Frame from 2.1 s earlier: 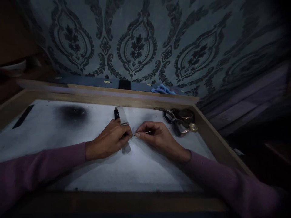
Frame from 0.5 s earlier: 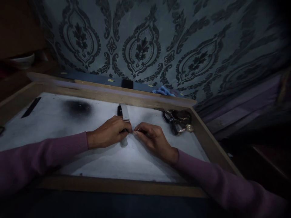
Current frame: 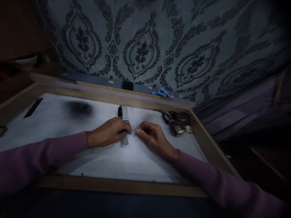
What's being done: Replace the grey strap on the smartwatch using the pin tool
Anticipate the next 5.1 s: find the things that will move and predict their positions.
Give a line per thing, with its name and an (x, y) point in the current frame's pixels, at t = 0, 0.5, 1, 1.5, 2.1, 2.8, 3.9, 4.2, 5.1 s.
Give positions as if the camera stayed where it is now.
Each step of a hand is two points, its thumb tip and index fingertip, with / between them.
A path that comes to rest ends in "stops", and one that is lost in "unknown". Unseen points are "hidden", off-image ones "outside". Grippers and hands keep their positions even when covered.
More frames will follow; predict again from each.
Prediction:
thin metal pin tool: (139, 130) (140, 128) (139, 130) (139, 130) (138, 130) (138, 130) (139, 131) (138, 131) (145, 137)
left hand: (126, 132)/(132, 135) (126, 133)/(131, 136) (120, 133)/(134, 140) (118, 132)/(133, 140) (118, 131)/(134, 140) (117, 132)/(133, 141) (116, 131)/(133, 141) (115, 130)/(132, 141) (134, 134)/(135, 139)
right hand: (134, 129)/(138, 134) (135, 126)/(139, 132) (134, 128)/(139, 133) (134, 131)/(138, 133) (134, 129)/(137, 132) (134, 129)/(137, 132) (135, 129)/(137, 133) (134, 130)/(137, 134) (143, 137)/(142, 140)

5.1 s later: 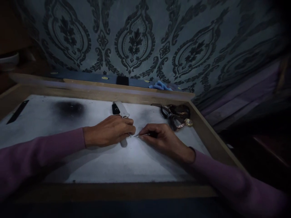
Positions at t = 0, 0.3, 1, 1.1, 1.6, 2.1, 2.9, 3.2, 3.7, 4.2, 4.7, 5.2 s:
thin metal pin tool: (142, 135) (139, 140) (136, 141) (136, 141) (136, 139) (135, 139) (134, 140) (134, 139) (134, 139) (133, 139) stops
left hand: (130, 133)/(131, 137) (130, 134)/(129, 138) (127, 134)/(127, 137) (127, 134)/(127, 137) (123, 134)/(127, 138) (123, 135)/(127, 138) (126, 134)/(125, 138) (126, 134)/(124, 138) (127, 134)/(125, 137) (126, 134)/(125, 136) stops
right hand: (140, 135)/(139, 138) (139, 140)/(139, 143) (137, 142)/(140, 146) (137, 142)/(140, 146) (135, 142)/(140, 146) (135, 141)/(138, 144) (134, 141)/(138, 145) (135, 141)/(138, 145) (135, 141)/(138, 145) (136, 140)/(137, 144) (140, 139)/(136, 143) (138, 139)/(136, 142)

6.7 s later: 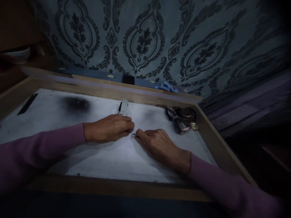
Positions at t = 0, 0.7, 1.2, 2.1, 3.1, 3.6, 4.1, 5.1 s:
thin metal pin tool: (135, 135) (135, 136) (136, 136) (133, 135) (134, 135) (134, 133) (134, 131) (140, 128)
left hand: (129, 132)/(128, 136) (128, 129)/(127, 134) (130, 129)/(128, 134) (125, 129)/(128, 134) (128, 131)/(127, 134) (127, 130)/(127, 133) (127, 128)/(127, 130) (126, 127)/(128, 129)
right hand: (139, 136)/(139, 140) (139, 136)/(140, 140) (137, 136)/(139, 140) (141, 135)/(139, 142) (139, 134)/(139, 139) (135, 133)/(138, 138) (136, 131)/(136, 135) (137, 129)/(138, 129)

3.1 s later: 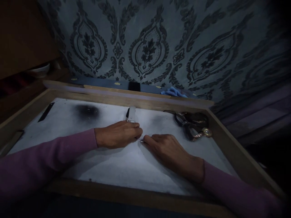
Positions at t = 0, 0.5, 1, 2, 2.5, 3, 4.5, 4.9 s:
thin metal pin tool: (142, 142) (142, 139) (142, 137) (148, 135) (151, 135) (148, 134) (147, 133) (147, 136)
left hand: (137, 137)/(135, 141) (136, 136)/(136, 139) (135, 134)/(136, 137) (135, 133)/(136, 136) (143, 136)/(140, 139) (142, 135)/(139, 138) (144, 136)/(143, 137) (143, 139)/(143, 141)
right hand: (147, 141)/(147, 146) (144, 140)/(146, 144) (145, 138)/(144, 141) (146, 136)/(147, 135) (147, 132)/(147, 138) (146, 132)/(148, 139) (146, 131)/(147, 139) (147, 135)/(150, 143)

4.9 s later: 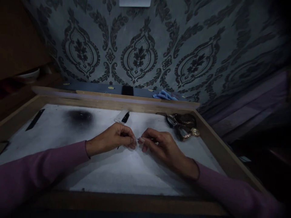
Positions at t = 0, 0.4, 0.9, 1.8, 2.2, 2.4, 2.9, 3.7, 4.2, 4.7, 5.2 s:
smartwatch with grey strap: (125, 117) (125, 117) (125, 117) (125, 117) (122, 117) (124, 119) (134, 132) (137, 132) (136, 130) (135, 132) (135, 132)
thin metal pin tool: (139, 140) (140, 143) (139, 142) (141, 130) (148, 124) (150, 124) (148, 125) (149, 122) (148, 120) (144, 118) (143, 119)
left hand: (136, 142)/(136, 145) (134, 146)/(136, 149) (138, 145)/(137, 148) (139, 128)/(136, 135) (119, 119)/(126, 121) (122, 121)/(125, 123) (134, 142)/(137, 137) (140, 144)/(141, 136) (141, 144)/(139, 132) (140, 148)/(139, 126) (141, 150)/(138, 121)
right hand: (139, 138)/(143, 146) (140, 142)/(144, 150) (139, 141)/(145, 149) (143, 127)/(143, 130) (148, 121)/(150, 125) (149, 120)/(150, 125) (147, 121)/(145, 125) (148, 118)/(148, 121) (148, 115)/(149, 117) (146, 113)/(146, 118) (140, 115)/(141, 124)

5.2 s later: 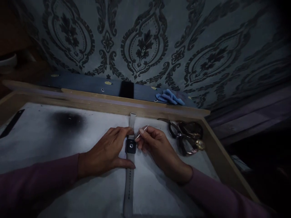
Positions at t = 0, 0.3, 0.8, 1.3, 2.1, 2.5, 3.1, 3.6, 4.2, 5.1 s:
thin metal pin tool: (141, 133) (141, 135) (143, 143) (142, 144) (140, 148) (140, 155) (141, 149) (141, 152) (141, 149) (140, 152)
right hand: (138, 129)/(139, 137) (137, 131)/(138, 139) (138, 141)/(140, 146) (137, 142)/(139, 146) (137, 144)/(139, 149) (136, 155)/(133, 158) (136, 146)/(138, 151) (135, 151)/(134, 156) (136, 149)/(137, 153) (137, 152)/(134, 156)

